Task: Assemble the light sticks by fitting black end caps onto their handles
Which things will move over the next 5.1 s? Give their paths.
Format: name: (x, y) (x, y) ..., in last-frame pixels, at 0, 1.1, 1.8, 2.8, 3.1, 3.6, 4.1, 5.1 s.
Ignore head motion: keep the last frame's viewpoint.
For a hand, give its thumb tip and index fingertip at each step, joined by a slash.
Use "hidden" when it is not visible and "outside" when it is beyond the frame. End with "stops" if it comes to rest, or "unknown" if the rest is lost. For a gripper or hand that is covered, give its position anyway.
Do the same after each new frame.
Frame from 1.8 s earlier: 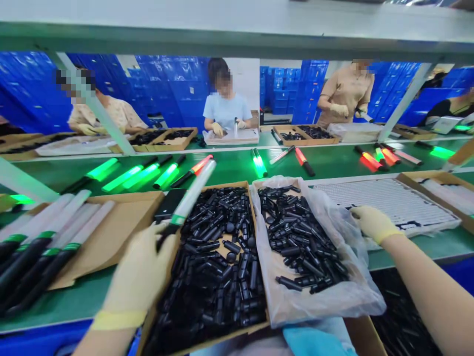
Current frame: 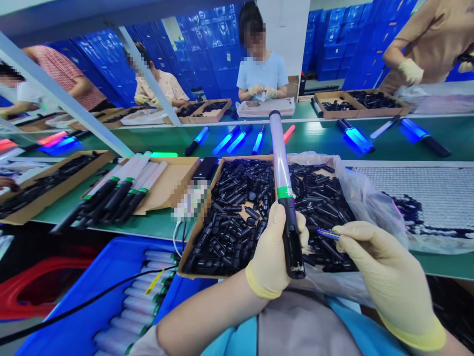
light stick with black handle: (284, 194) (281, 193) (322, 186) (286, 196) (290, 199) (297, 206) (295, 205) (300, 208)
blue battery: (327, 234) (339, 244) (352, 241) (300, 235) (303, 237) (309, 241) (308, 243) (301, 244)
left hand: (277, 202)/(301, 227) (278, 203)/(291, 212) (298, 223)/(298, 210) (288, 204)/(294, 195) (297, 210)/(303, 205) (299, 210)/(307, 204) (301, 211)/(306, 209) (302, 209)/(305, 214)
right hand: (339, 238)/(337, 236) (348, 233)/(344, 245) (363, 231)/(358, 239) (315, 249)/(305, 247) (308, 250)/(299, 247) (324, 254)/(315, 246) (324, 253)/(311, 253) (397, 202)/(395, 207)

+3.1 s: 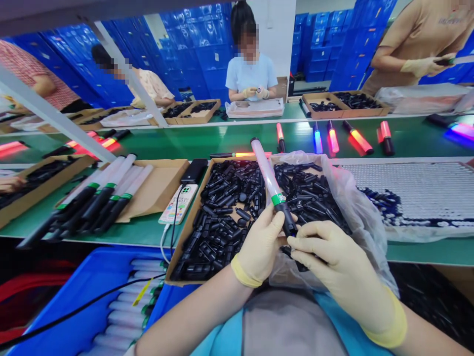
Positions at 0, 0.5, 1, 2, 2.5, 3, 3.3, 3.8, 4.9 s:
light stick with black handle: (278, 200) (285, 206) (284, 205) (288, 208) (295, 212) (290, 214) (286, 212) (290, 212) (272, 216)
blue battery: (291, 237) (296, 241) (297, 242) (289, 244) (302, 248) (296, 246) (293, 241) (288, 241) hidden
blue battery: hidden hidden hidden hidden (321, 241) (309, 248) hidden hidden hidden
left hand: (285, 210)/(291, 205) (287, 210)/(295, 204) (289, 211)/(294, 208) (289, 209)/(294, 214) (297, 212)/(304, 217) (292, 212)/(301, 218) (288, 209)/(295, 218) (291, 208)/(297, 217) (276, 219)/(286, 218)
right hand: (296, 250)/(288, 247) (311, 252)/(302, 245) (311, 251)/(299, 252) (379, 198)/(377, 202) (321, 223)/(326, 230) (300, 224)/(304, 229) (322, 222)/(315, 220) (380, 202)/(375, 202) (287, 246)/(288, 243)

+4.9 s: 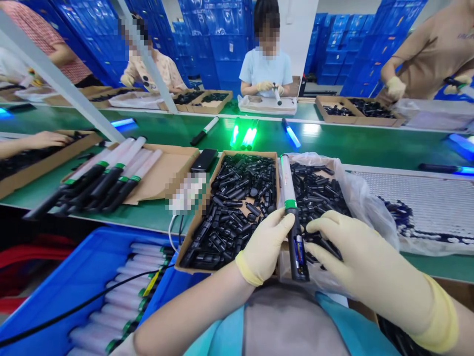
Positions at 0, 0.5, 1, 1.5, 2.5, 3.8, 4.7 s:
light stick with black handle: (292, 212) (273, 208) (185, 193) (185, 199) (192, 191) (179, 196) (185, 195)
blue battery: (300, 251) (280, 248) (197, 223) (195, 233) (199, 227) (186, 232) (191, 232)
left hand: (298, 214)/(305, 215) (276, 209)/(285, 210) (188, 194)/(195, 196) (187, 200)/(197, 203) (191, 196)/(202, 199) (179, 199)/(192, 206) (185, 198)/(197, 204)
right hand: (308, 242)/(307, 239) (299, 248)/(278, 235) (257, 201)/(252, 204) (233, 207)/(227, 199) unknown

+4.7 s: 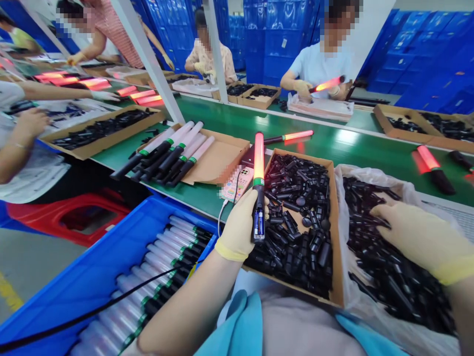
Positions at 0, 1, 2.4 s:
light stick with black handle: (258, 185) (320, 202) (339, 193)
blue battery: (260, 223) (317, 245) hidden
left hand: (260, 188)/(266, 196) (324, 208)/(326, 211) (357, 219)/(353, 200)
right hand: (373, 220)/(365, 216) (356, 226)/(345, 216) (350, 260)/(343, 263)

